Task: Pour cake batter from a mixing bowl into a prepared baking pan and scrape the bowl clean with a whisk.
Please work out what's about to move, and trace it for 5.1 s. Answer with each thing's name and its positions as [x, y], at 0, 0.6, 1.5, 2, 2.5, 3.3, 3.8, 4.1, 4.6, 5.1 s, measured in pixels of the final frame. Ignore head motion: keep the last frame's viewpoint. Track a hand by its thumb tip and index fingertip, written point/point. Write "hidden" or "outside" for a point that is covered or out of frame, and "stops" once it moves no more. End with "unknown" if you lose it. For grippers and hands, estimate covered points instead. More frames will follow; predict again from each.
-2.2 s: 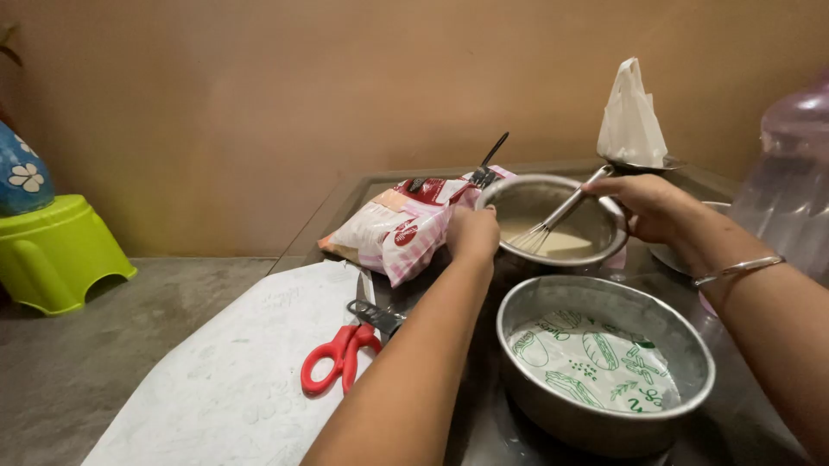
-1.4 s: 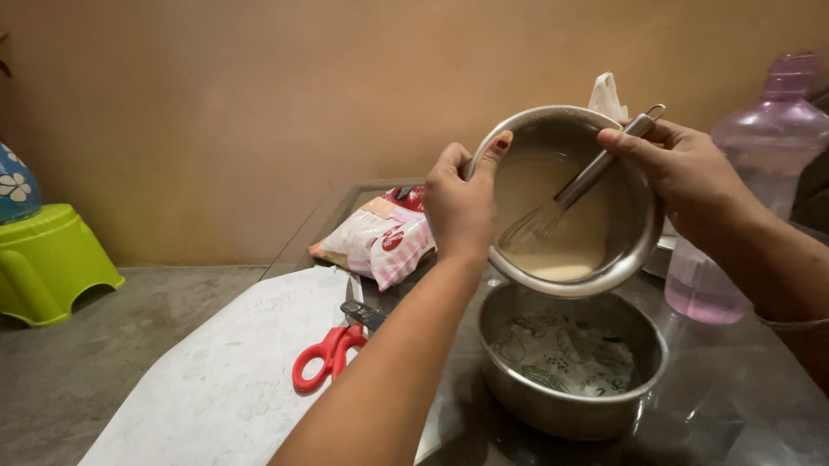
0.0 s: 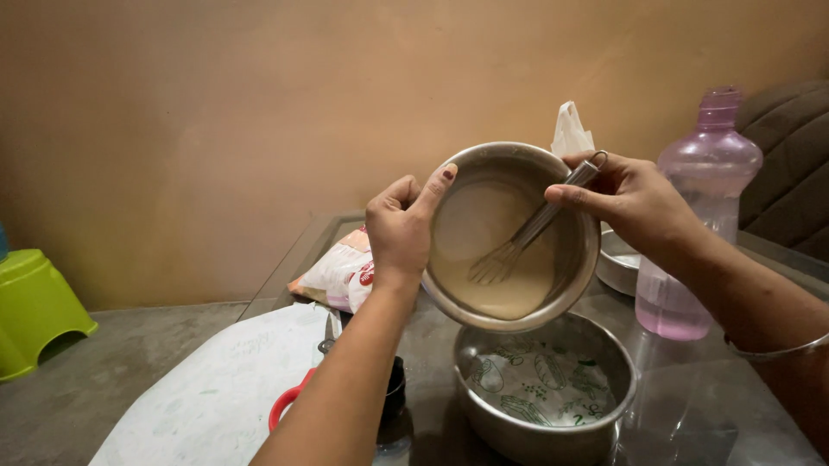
steel mixing bowl: [508, 236] [510, 231] [520, 223] [519, 224] [506, 229] [517, 224] [529, 220] [529, 220] [521, 209] [530, 206]
metal wire whisk: [534, 225] [536, 219] [543, 213] [542, 213] [534, 230] [566, 208] [533, 216] [577, 202] [586, 201] [534, 226]
left hand: [444, 169]/[410, 218] [452, 167]/[407, 216] [467, 155]/[417, 210] [469, 154]/[415, 209] [460, 158]/[414, 213] [467, 153]/[417, 209] [486, 151]/[434, 208] [484, 150]/[427, 205] [471, 136]/[417, 199] [483, 138]/[427, 199]
right hand: [559, 195]/[551, 177] [561, 196]/[556, 165] [577, 186]/[571, 158] [574, 186]/[571, 156] [550, 216]/[542, 212] [568, 196]/[569, 199] [540, 208]/[523, 209] [580, 183]/[567, 186] [588, 174]/[578, 189] [530, 214]/[514, 223]

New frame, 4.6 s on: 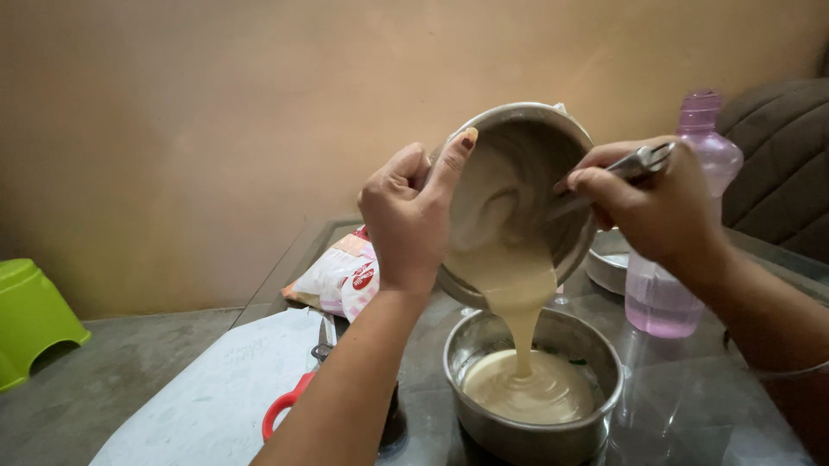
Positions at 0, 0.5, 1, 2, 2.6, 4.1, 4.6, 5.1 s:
metal wire whisk: [579, 198] [526, 224] [560, 250] [583, 184] [568, 187] [537, 214] [599, 213] [594, 225]
left hand: [462, 135]/[409, 199] [473, 137]/[419, 198] [461, 135]/[406, 197] [463, 141]/[410, 202] [470, 148]/[419, 209] [456, 149]/[412, 209] [476, 145]/[421, 205] [461, 150]/[411, 210]
right hand: [581, 171]/[570, 186] [522, 212]/[506, 221] [549, 247]/[544, 254] [602, 152]/[576, 168] [565, 167]/[542, 180] [546, 230]/[522, 210] [611, 187]/[604, 197] [622, 197]/[597, 210]

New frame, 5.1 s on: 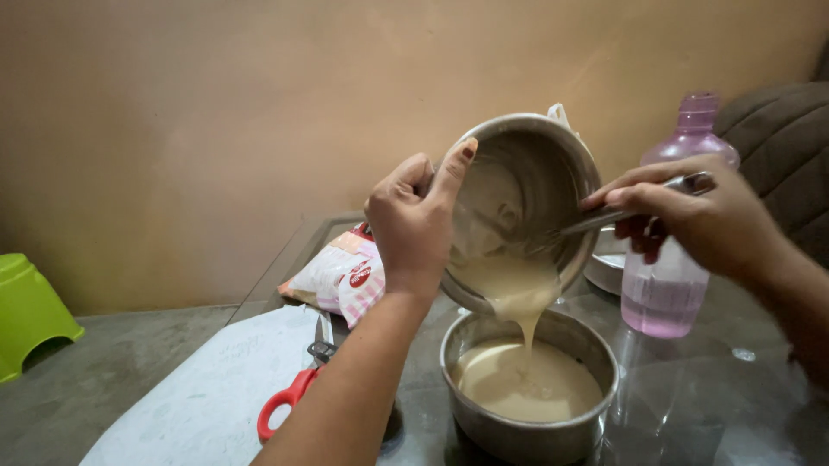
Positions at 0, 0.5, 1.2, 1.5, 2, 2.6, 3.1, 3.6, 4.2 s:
steel mixing bowl: [517, 214] [541, 211] [531, 200] [533, 200] [534, 207] [520, 204] [511, 205] [520, 206] [522, 214]
metal wire whisk: [596, 221] [532, 297] [617, 223] [587, 243] [566, 254] [582, 249] [552, 260] [566, 251] [570, 255]
left hand: [464, 146]/[413, 206] [489, 146]/[437, 205] [486, 130]/[432, 193] [490, 134]/[443, 194] [497, 144]/[482, 163] [483, 140]/[444, 191] [466, 141]/[420, 202] [480, 145]/[445, 195] [485, 154]/[461, 187]
right hand: [624, 193]/[599, 207] [541, 315]/[519, 285] [669, 201]/[634, 208] [652, 222]/[611, 233] [603, 246]/[571, 242] [605, 253]/[587, 243] [619, 242]/[576, 246] [623, 230]/[589, 236] [632, 225]/[595, 241]

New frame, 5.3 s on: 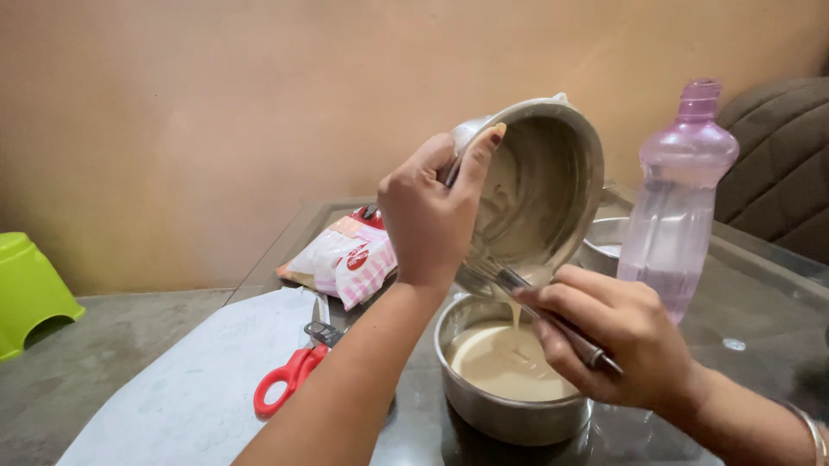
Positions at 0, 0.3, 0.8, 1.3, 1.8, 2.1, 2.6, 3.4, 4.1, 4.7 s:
steel mixing bowl: [525, 198] [531, 206] [540, 211] [534, 210] [534, 212] [539, 214] [534, 209] [532, 202] [537, 201] [527, 182]
metal wire whisk: [525, 291] [540, 249] [555, 282] [571, 265] [565, 271] [561, 276] [596, 243] [558, 292] [579, 246] [564, 239]
left hand: [494, 130]/[479, 151] [497, 137]/[477, 170] [505, 147]/[461, 195] [495, 140]/[457, 194] [494, 143]/[451, 200] [505, 145]/[471, 191] [500, 139]/[457, 185] [486, 132]/[441, 191] [501, 136]/[467, 176] [489, 114]/[468, 154]
right hand: [548, 322]/[527, 295] [552, 288]/[535, 250] [569, 285]/[550, 268] [584, 277]/[563, 254] [589, 295]/[557, 270] [575, 298]/[543, 273] [636, 217]/[607, 229] [590, 312]/[560, 282] [646, 220]/[602, 235] [638, 218]/[595, 229]

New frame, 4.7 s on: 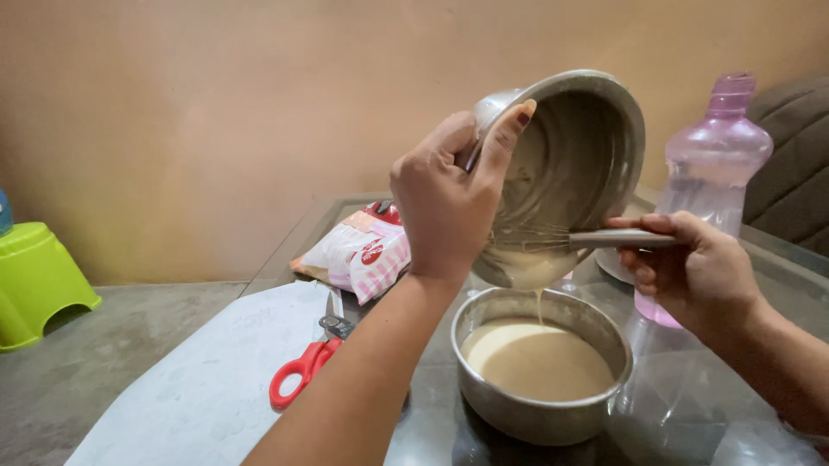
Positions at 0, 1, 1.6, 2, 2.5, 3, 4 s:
steel mixing bowl: [553, 179] [555, 207] [554, 198] [544, 194] [542, 191] [548, 177] [552, 175]
metal wire whisk: [583, 239] [609, 220] [594, 225] [557, 272] [615, 223] [583, 229] [605, 234]
left hand: [517, 109]/[493, 149] [526, 132]/[474, 181] [523, 124]/[470, 179] [511, 118]/[483, 161] [512, 118]/[459, 171] [518, 108]/[467, 162] [509, 115]/[468, 154]
right hand: [661, 219]/[616, 230] [669, 217]/[643, 206] [666, 217]/[626, 211] [590, 317]/[560, 270] [657, 232]/[630, 220] [659, 213]/[614, 219] [683, 216]/[634, 220]

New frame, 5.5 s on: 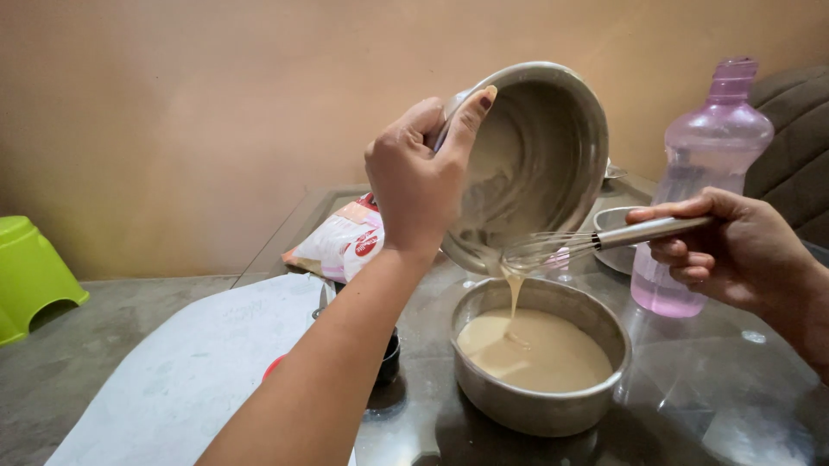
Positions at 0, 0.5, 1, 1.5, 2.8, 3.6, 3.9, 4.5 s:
steel mixing bowl: [521, 170] [510, 172] [513, 176] [512, 180] [513, 193] [542, 203] [542, 206] [545, 200]
metal wire whisk: [607, 239] [606, 258] [590, 279] [604, 276] [635, 219] [603, 230] [564, 245] [597, 180]
left hand: [484, 92]/[426, 159] [459, 97]/[413, 165] [462, 99]/[415, 166] [462, 100]/[415, 168] [469, 115]/[428, 179] [496, 121]/[448, 184] [496, 126]/[448, 187] [493, 117]/[443, 180]
right hand: [688, 209]/[636, 218] [677, 216]/[628, 238] [651, 231]/[608, 258] [662, 224]/[622, 254] [743, 181]/[687, 197] [635, 230]/[608, 220] [575, 274]/[547, 234] [632, 229]/[610, 191]

